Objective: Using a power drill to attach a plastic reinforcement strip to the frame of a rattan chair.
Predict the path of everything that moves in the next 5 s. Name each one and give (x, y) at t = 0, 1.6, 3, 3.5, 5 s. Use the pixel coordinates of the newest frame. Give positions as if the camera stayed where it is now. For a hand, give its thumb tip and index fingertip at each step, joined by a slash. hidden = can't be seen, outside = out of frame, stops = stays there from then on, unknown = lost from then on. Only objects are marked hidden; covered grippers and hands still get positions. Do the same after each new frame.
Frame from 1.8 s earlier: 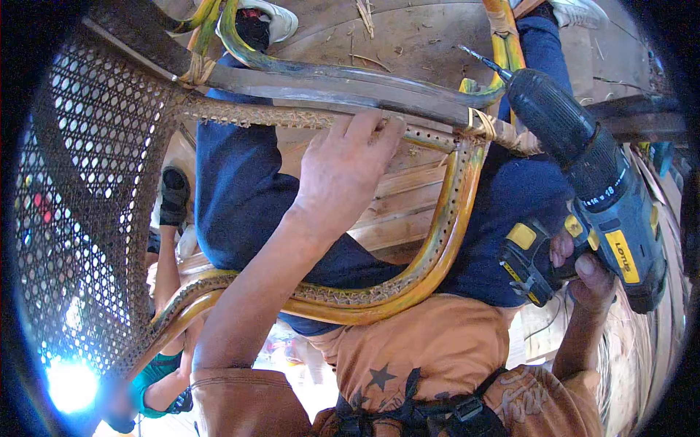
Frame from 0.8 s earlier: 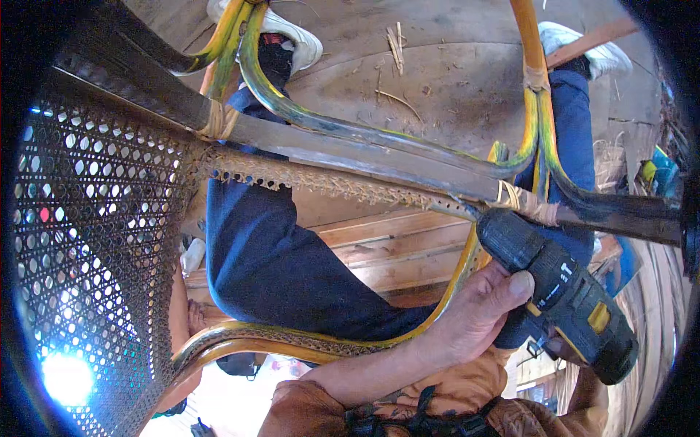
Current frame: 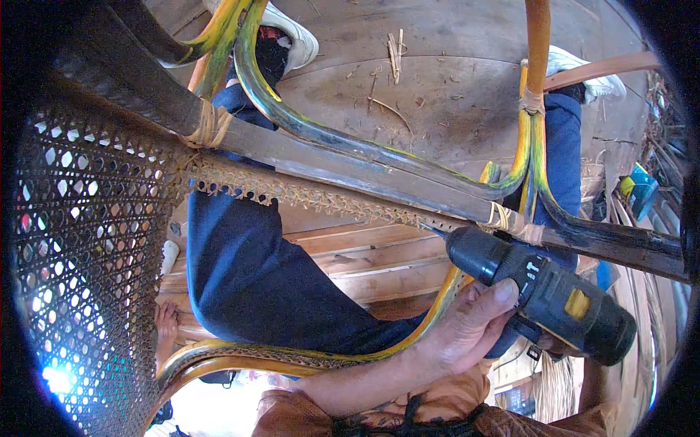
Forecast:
black and yellow cordless drill: (552, 297) (558, 258) (555, 263) (545, 258) (510, 384)
left hand: (504, 284)/(534, 258) (487, 235)/(525, 226) (469, 249)/(507, 238) (466, 241)/(505, 231) (465, 411)/(493, 386)
right hand: (536, 349)/(536, 299) (546, 328)/(541, 273) (557, 320)/(556, 270) (533, 321)/(534, 268) (492, 386)/(504, 359)

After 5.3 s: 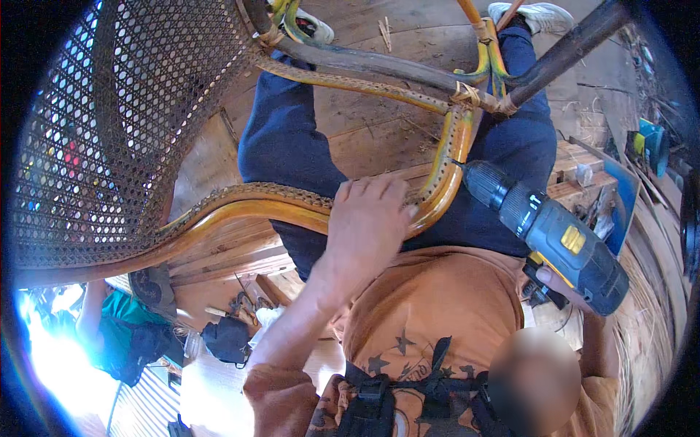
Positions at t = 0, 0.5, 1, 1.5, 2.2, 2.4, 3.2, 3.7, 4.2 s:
black and yellow cordless drill: (552, 238) (555, 239) (554, 238) (550, 239) (551, 240) (549, 239) (562, 241) (550, 248) (534, 253)
left hand: (410, 211)/(404, 190) (405, 219)/(409, 211) (415, 208)/(409, 198) (412, 192)/(404, 191) (411, 206)/(404, 196) (414, 207)/(405, 198) (508, 243)/(519, 239) (491, 231)/(513, 229) (472, 246)/(501, 236)
right hand: (535, 279)/(544, 244) (537, 272)/(545, 254) (537, 270)/(547, 246) (533, 273)/(542, 246) (532, 276)/(544, 246) (531, 276)/(543, 247) (544, 289)/(546, 247) (544, 294)/(540, 250) (541, 282)/(537, 250)

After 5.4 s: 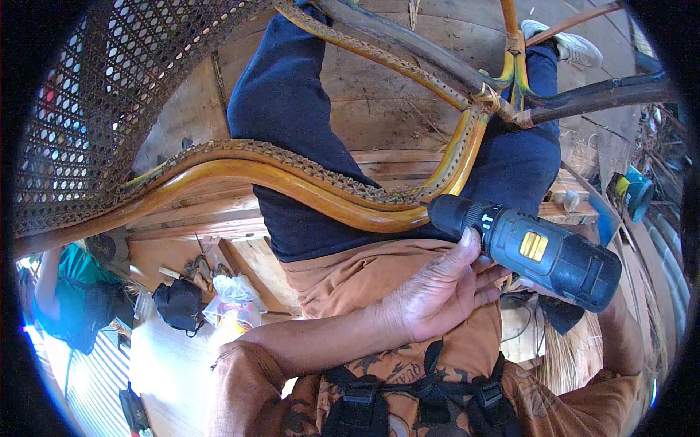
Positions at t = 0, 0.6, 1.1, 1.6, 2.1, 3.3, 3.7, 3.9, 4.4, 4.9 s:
black and yellow cordless drill: (527, 248) (526, 241) (527, 235) (543, 246) (539, 247) (539, 203) (538, 198) (537, 197) (537, 194) (543, 148)
left hand: (469, 232)/(502, 236) (462, 226)/(498, 231) (454, 221)/(498, 228) (472, 234)/(514, 242) (466, 234)/(508, 242) (471, 206)/(517, 205) (463, 206)/(514, 209) (461, 206)/(513, 208) (461, 205)/(514, 200) (511, 251)/(500, 135)
right hand: (541, 278)/(540, 236) (538, 280)/(539, 227) (538, 281)/(534, 224) (545, 283)/(550, 230) (547, 294)/(542, 236) (555, 253)/(541, 195) (557, 250)/(547, 194) (559, 248)/(549, 192) (563, 237)/(550, 178) (543, 208)/(565, 209)

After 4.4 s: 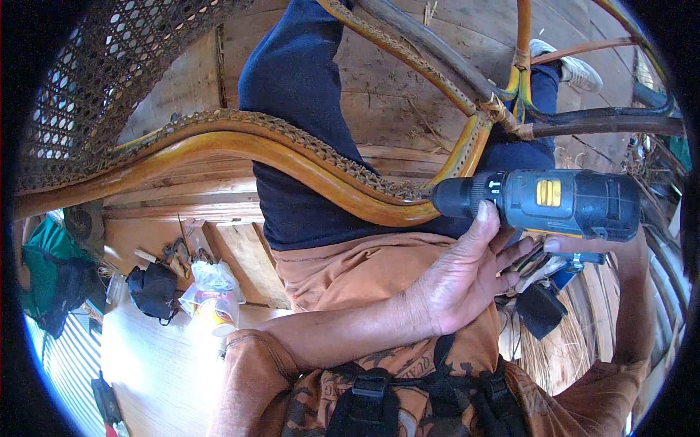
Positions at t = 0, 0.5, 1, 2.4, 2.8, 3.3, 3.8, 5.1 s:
black and yellow cordless drill: (542, 203) (554, 162) (560, 172) (559, 174) (592, 177) (561, 172) (562, 168) (548, 172)
left hand: (478, 206)/(520, 206) (530, 251)/(521, 146) (537, 234)/(516, 172) (537, 238)/(520, 175) (559, 237)/(552, 170) (545, 234)/(520, 171) (544, 230)/(522, 166) (520, 240)/(514, 170)
right hand: (560, 244)/(553, 190) (544, 216)/(560, 219) (535, 235)/(535, 209) (530, 236)/(537, 218) (557, 239)/(562, 214) (532, 230)/(545, 226) (532, 226)/(548, 225) (519, 234)/(512, 198)

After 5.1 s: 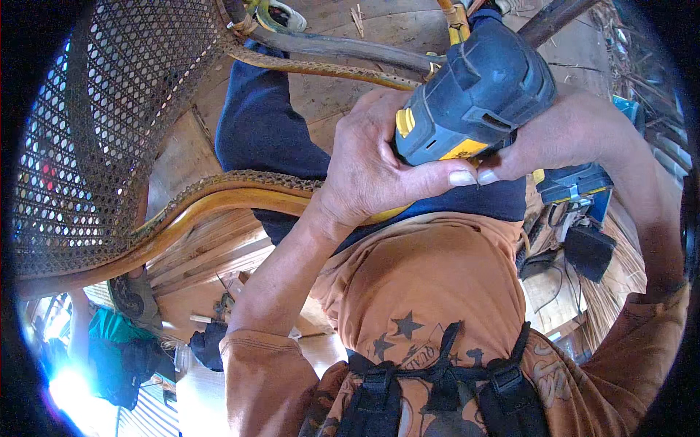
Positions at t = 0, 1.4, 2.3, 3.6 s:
black and yellow cordless drill: (479, 101) (460, 107) (499, 91) (475, 97)
left hand: (469, 179)/(443, 117) (456, 184)/(425, 125) (495, 169)/(449, 112) (470, 172)/(432, 119)
right hand: (485, 176)/(469, 145) (479, 172)/(473, 150) (506, 166)/(534, 153) (484, 170)/(474, 142)

